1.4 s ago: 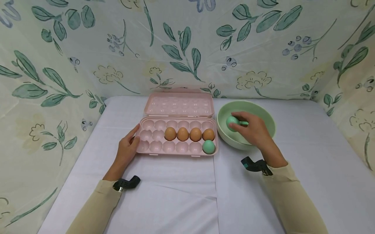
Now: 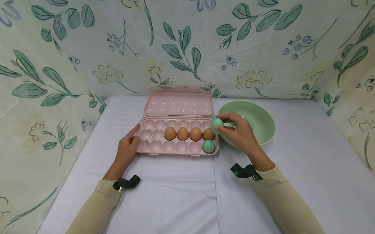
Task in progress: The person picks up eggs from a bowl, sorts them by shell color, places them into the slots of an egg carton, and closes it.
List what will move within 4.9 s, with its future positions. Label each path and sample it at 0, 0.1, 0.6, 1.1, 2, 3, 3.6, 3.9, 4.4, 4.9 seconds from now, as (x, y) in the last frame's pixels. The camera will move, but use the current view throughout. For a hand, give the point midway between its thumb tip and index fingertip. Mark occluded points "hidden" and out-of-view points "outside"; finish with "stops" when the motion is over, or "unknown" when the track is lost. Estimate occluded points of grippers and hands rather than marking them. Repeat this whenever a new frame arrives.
green egg: (217, 125) (216, 126) (210, 131) (204, 134) (199, 140) (196, 145) stops
right hand: (219, 123) (218, 123) (212, 127) (206, 131) (201, 138) (199, 143) (199, 143) (200, 142) (207, 133) (217, 126)

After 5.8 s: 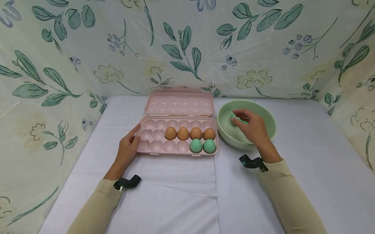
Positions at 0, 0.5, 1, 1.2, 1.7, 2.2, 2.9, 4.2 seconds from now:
green egg: (248, 124) (248, 124) (248, 124) (247, 124) (245, 127) (242, 128) stops
right hand: (236, 116) (246, 113) (249, 116) (249, 117) (247, 120) (244, 124) stops

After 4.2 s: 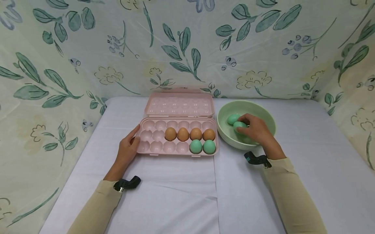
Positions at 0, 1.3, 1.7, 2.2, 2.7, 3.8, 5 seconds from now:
green egg: (240, 127) (235, 121) (231, 121) (226, 122) (212, 121) (189, 132) (183, 141)
right hand: (241, 124) (237, 118) (233, 117) (228, 119) (213, 117) (189, 128) (184, 139)

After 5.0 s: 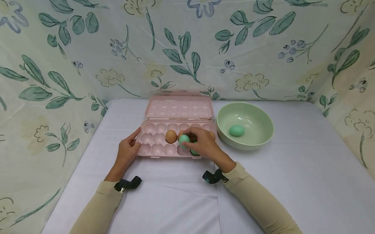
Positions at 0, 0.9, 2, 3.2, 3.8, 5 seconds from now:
right hand: (185, 140) (184, 145) (184, 147) (191, 137) (206, 123) (234, 124)

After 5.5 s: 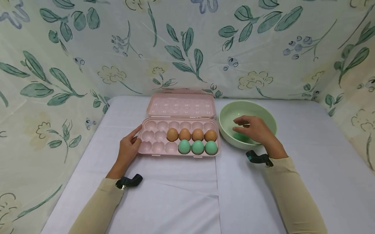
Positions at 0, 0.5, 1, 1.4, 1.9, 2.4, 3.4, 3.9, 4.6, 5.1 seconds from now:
green egg: (241, 136) (241, 136) (239, 132) (239, 132) (239, 132) (238, 130) (235, 122) (231, 121) (228, 122) (222, 121)
right hand: (237, 125) (238, 127) (238, 130) (238, 130) (238, 130) (239, 127) (235, 120) (233, 119) (229, 119) (222, 119)

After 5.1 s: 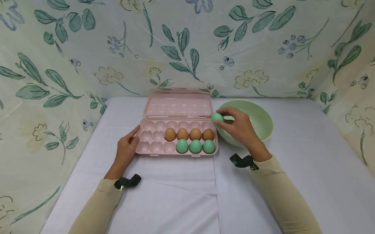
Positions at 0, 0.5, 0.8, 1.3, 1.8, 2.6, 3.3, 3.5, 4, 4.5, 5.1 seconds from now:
green egg: (217, 120) (205, 119) (199, 119) (188, 119) (181, 121) (173, 125) (171, 131) (170, 133) (169, 137) (169, 139) (169, 142)
right hand: (219, 118) (206, 116) (199, 117) (187, 116) (181, 117) (173, 121) (172, 128) (171, 131) (169, 135) (169, 138) (169, 140)

